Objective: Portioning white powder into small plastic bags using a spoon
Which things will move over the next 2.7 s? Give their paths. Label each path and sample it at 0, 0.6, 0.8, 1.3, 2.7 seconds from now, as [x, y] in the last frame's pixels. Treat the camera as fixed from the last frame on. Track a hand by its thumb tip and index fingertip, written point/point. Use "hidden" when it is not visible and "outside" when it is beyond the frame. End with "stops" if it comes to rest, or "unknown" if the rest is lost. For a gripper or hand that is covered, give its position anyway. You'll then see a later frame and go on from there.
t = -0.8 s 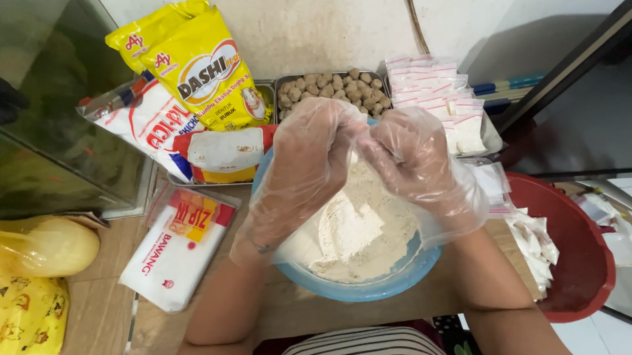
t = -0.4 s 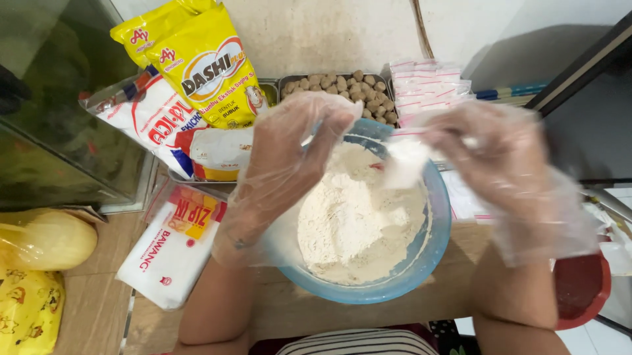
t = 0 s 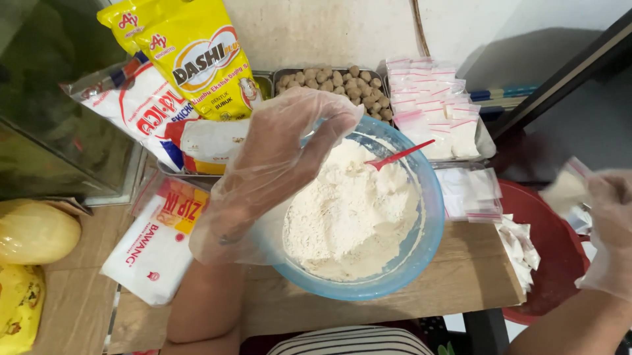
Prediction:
small empty zip bag with pink seal: hidden hidden [452, 189] [474, 169] [357, 121]
left hand: [349, 117]/[346, 122] [354, 132]/[351, 135] [353, 132]/[348, 135] [356, 136]/[349, 140] [354, 117]/[344, 126]
right hand: [584, 170]/[584, 183] [440, 204]/[428, 176] [450, 184]/[446, 180] [475, 171]/[481, 177] [486, 231]/[511, 203]

